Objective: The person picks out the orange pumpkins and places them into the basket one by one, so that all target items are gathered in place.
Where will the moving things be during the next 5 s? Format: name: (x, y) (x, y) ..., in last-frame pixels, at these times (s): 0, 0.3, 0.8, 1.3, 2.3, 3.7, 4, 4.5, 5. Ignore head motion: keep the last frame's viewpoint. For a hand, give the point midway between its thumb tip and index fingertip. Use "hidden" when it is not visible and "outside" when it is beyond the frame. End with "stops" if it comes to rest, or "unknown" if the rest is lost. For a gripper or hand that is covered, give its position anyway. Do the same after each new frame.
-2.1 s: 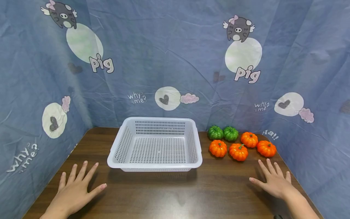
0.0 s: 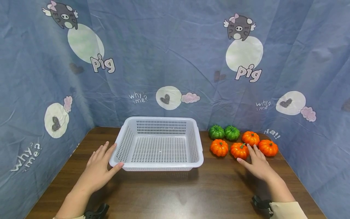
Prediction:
small orange pumpkin: (240, 151) (240, 151) (240, 151) (240, 151) (240, 151) (238, 149) (233, 147) (222, 144) (207, 140)
right hand: (237, 151) (236, 149) (238, 148) (236, 148) (235, 148) (234, 146) (230, 144) (219, 141) (204, 138)

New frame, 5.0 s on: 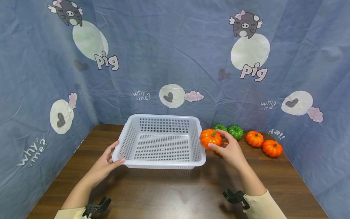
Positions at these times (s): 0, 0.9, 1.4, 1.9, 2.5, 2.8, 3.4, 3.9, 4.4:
small orange pumpkin: (211, 139) (183, 137) (171, 136) (158, 137) (146, 144) (142, 145) (143, 149) stops
right hand: (207, 137) (179, 134) (166, 133) (153, 134) (140, 141) (137, 141) (138, 146) stops

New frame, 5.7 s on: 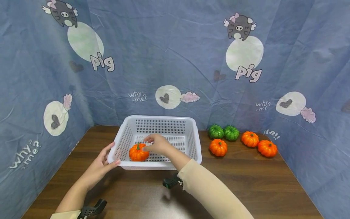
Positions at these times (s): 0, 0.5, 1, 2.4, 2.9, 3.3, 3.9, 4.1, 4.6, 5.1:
right hand: (138, 145) (146, 145) (154, 146) (191, 145) (205, 144) (213, 143) (219, 143) (218, 144) (216, 144) (215, 144)

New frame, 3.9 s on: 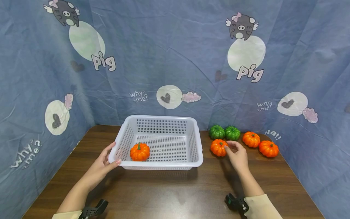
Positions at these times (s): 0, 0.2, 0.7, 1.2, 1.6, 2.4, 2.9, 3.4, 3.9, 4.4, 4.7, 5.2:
small orange pumpkin: (219, 148) (219, 148) (219, 148) (219, 147) (219, 148) (220, 148) (221, 148) (220, 147) (217, 145) (212, 142) (209, 141) (200, 137)
right hand: (220, 144) (219, 144) (217, 144) (216, 145) (216, 145) (217, 145) (217, 144) (217, 144) (215, 141) (210, 139) (206, 137) (196, 133)

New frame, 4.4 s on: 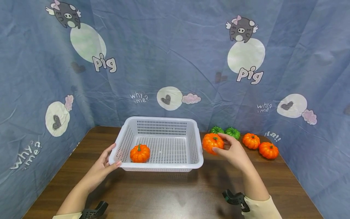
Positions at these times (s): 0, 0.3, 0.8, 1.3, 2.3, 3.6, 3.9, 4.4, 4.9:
small orange pumpkin: (213, 144) (210, 142) (200, 138) (190, 132) (174, 131) (164, 135) (163, 137) (163, 140) (160, 139)
right hand: (210, 140) (206, 139) (196, 134) (186, 129) (169, 127) (159, 132) (158, 134) (158, 137) (157, 136)

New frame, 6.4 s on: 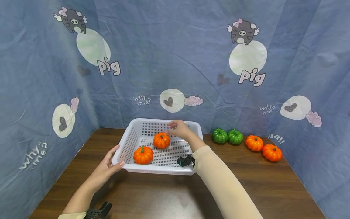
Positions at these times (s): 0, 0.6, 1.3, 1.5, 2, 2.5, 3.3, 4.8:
right hand: (162, 129) (169, 128) (178, 132) (181, 134) (187, 138) (196, 141) (215, 144) (253, 153)

